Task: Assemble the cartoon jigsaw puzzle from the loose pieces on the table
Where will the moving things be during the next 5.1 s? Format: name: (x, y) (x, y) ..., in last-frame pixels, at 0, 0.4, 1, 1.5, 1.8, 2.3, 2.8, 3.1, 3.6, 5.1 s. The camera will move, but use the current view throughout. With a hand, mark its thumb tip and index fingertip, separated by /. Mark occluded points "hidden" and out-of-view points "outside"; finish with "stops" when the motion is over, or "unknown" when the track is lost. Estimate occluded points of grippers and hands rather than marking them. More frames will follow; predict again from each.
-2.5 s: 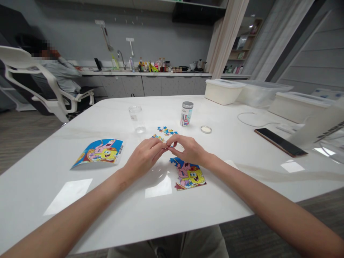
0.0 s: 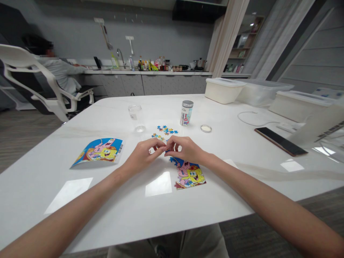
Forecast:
blue, red and yellow puzzle piece: (166, 148) (165, 171) (166, 169) (168, 166) (162, 162) (158, 158) hidden hidden hidden hidden
blue puzzle piece: hidden hidden hidden hidden hidden hidden (164, 150) (165, 150) (166, 150) (178, 143)
left hand: (165, 148)/(166, 151) (166, 166)/(161, 171) (167, 168)/(160, 167) (165, 167)/(166, 171) (158, 159)/(160, 164) (155, 153)/(157, 157) (164, 153)/(162, 153) (163, 151)/(160, 155) (166, 153)/(161, 152) (163, 154)/(159, 158)
right hand: (165, 155)/(169, 151) (167, 150)/(171, 151) (171, 145)/(171, 148) (173, 146)/(171, 146) (183, 146)/(179, 143) (184, 145)/(178, 145) (171, 151)/(169, 150) (168, 154)/(169, 151) (169, 154)/(169, 149) (180, 142)/(176, 142)

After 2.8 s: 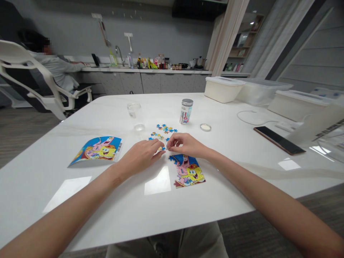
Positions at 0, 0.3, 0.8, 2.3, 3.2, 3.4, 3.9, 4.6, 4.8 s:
blue puzzle piece: (163, 148) (164, 148) (166, 149) (177, 142) (177, 142) (177, 142) (177, 142) (177, 142) (169, 148)
left hand: (163, 152)/(161, 151) (163, 150)/(159, 154) (166, 152)/(161, 151) (163, 152)/(158, 156) (156, 152)/(153, 153) (156, 153)/(153, 152) (156, 153)/(154, 150) (158, 153)/(157, 149) (164, 155)/(160, 146)
right hand: (171, 149)/(169, 149) (168, 152)/(168, 150) (168, 153)/(169, 148) (179, 141)/(176, 141) (186, 147)/(186, 145) (186, 147)/(186, 145) (186, 149)/(186, 147) (185, 144)/(182, 146) (176, 150)/(172, 152)

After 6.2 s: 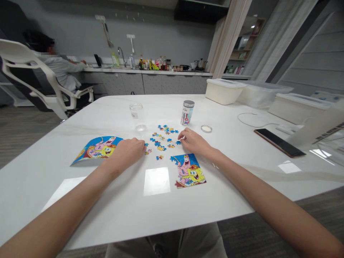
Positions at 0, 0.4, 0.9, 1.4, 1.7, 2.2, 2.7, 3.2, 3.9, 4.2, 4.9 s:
multicolored puzzle piece: (176, 131) (176, 131) (169, 133) (171, 135) (170, 136) (168, 139) (169, 148) (171, 155) (175, 176) (175, 176) (174, 164)
left hand: (143, 146)/(139, 151) (142, 145)/(141, 146) (144, 145)/(144, 147) (143, 145)/(144, 146) (144, 146)/(145, 146) (144, 146)/(145, 146) (165, 150)/(165, 152) (169, 157)/(168, 160) (169, 194)/(178, 191) (169, 194)/(179, 193) (171, 192)/(180, 193)
right hand: (184, 140)/(179, 140) (177, 136)/(174, 133) (169, 135)/(167, 136) (174, 139)/(170, 138) (171, 140)/(170, 139) (169, 141)/(166, 140) (170, 150)/(170, 149) (173, 158)/(173, 158) (180, 175)/(177, 176) (180, 174)/(175, 176) (178, 165)/(175, 165)

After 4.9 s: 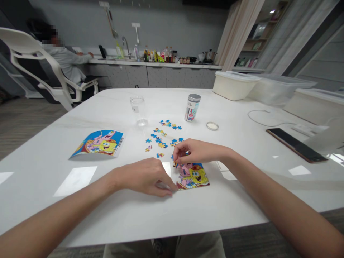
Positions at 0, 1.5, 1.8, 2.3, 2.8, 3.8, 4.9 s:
multicolored puzzle piece: (175, 164) (174, 160) (172, 173) (172, 173) (178, 159) hidden (192, 138)
left hand: (170, 194)/(180, 196) (174, 162)/(169, 168) (170, 198)/(178, 198) (169, 196)/(180, 195) (169, 195)/(181, 194) (157, 151)/(154, 147) (145, 145)/(144, 150)
right hand: (179, 165)/(176, 165) (177, 164)/(175, 163) (178, 172)/(172, 175) (178, 175)/(172, 176) (177, 159)/(175, 158) (185, 138)/(182, 138) (196, 139)/(192, 139)

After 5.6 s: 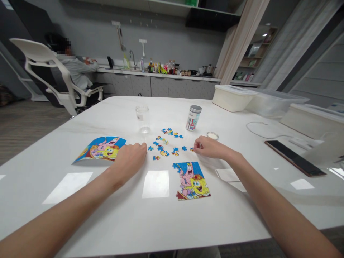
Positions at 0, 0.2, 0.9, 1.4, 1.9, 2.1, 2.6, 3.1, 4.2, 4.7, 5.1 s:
blue and dark red edge puzzle piece: (160, 148) (160, 148) (159, 149) (169, 153) (173, 165) (175, 171) (178, 177) (177, 195) (177, 196) (177, 196) (175, 199)
left hand: (142, 151)/(141, 154) (140, 151)/(139, 155) (157, 148)/(157, 149) (161, 154)/(165, 153) (166, 167)/(170, 165) (170, 175)/(168, 172) (167, 183)/(171, 186) (170, 200)/(160, 205) (167, 199)/(166, 206) (169, 198)/(172, 204) (166, 198)/(178, 196)
right hand: (196, 150)/(196, 151) (196, 150)/(197, 152) (195, 150)/(195, 152) (176, 150)/(170, 154) (173, 167)/(173, 168) (174, 170)/(174, 170) (176, 168)/(176, 169) (184, 195)/(184, 187) (183, 199)/(184, 186) (183, 199)/(183, 185) (176, 164)/(183, 169)

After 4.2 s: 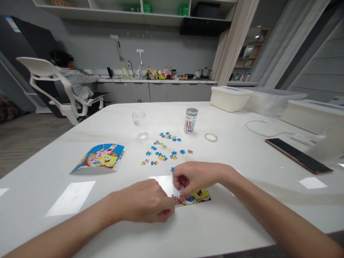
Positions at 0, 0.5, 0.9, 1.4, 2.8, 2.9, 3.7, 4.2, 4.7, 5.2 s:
left hand: (166, 205)/(165, 213) (167, 204)/(171, 210) (165, 204)/(177, 202) (166, 204)/(171, 168) (171, 208)/(177, 179) (171, 208)/(179, 186) (174, 205)/(180, 196) stops
right hand: (183, 205)/(184, 191) (182, 204)/(182, 190) (173, 168)/(181, 173) (182, 156)/(188, 164) (185, 157)/(191, 166) (186, 157)/(192, 165) (181, 160)/(186, 167) (184, 177)/(183, 167) (189, 180)/(184, 168) (188, 180)/(185, 168)

